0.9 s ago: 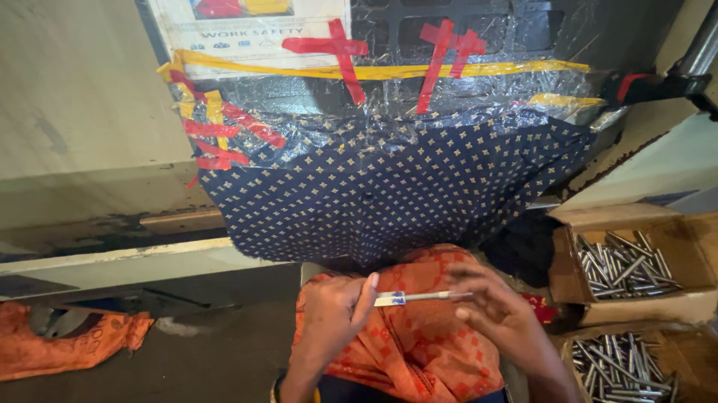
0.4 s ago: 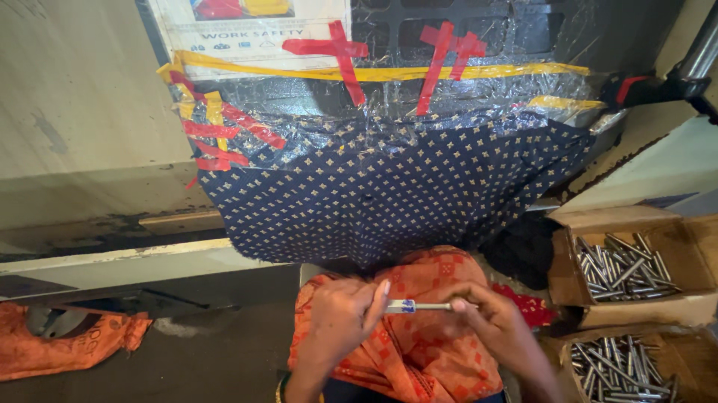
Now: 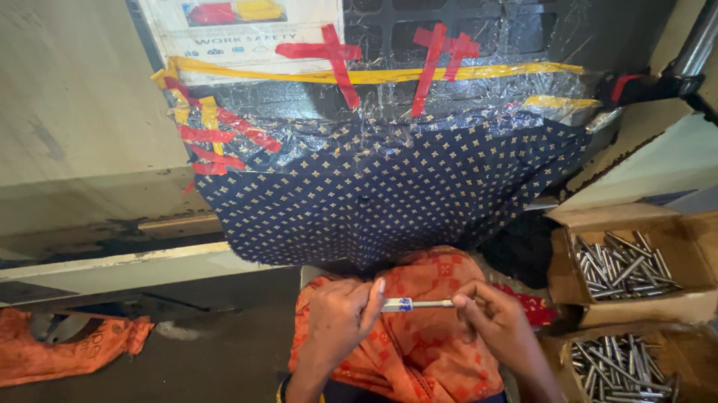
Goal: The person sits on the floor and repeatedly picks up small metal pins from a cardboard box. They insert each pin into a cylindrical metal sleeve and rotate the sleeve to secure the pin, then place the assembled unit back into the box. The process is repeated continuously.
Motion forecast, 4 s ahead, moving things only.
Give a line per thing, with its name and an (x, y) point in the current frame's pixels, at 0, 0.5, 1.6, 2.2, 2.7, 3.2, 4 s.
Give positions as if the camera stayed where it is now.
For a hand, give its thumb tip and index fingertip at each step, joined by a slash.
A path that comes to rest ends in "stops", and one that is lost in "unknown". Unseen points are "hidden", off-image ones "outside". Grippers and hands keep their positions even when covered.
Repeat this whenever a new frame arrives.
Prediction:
cylindrical metal tool with blue label: (401, 305) (396, 300) (406, 300) (430, 291) (458, 302) (467, 264) (655, 52)
small metal pin: (452, 303) (446, 296) (458, 296) (471, 293) (509, 302) (596, 255) hidden
left hand: (383, 283)/(372, 298) (377, 279)/(369, 299) (387, 279)/(379, 296) (412, 270)/(403, 287) (456, 305)/(442, 293) (477, 274)/(451, 285) (695, 62)/(676, 99)
right hand: (458, 301)/(451, 297) (459, 313)/(455, 292) (456, 304)/(449, 292) (482, 305)/(475, 302) (496, 304)/(491, 291) (586, 258)/(585, 243) (574, 253)/(589, 248)

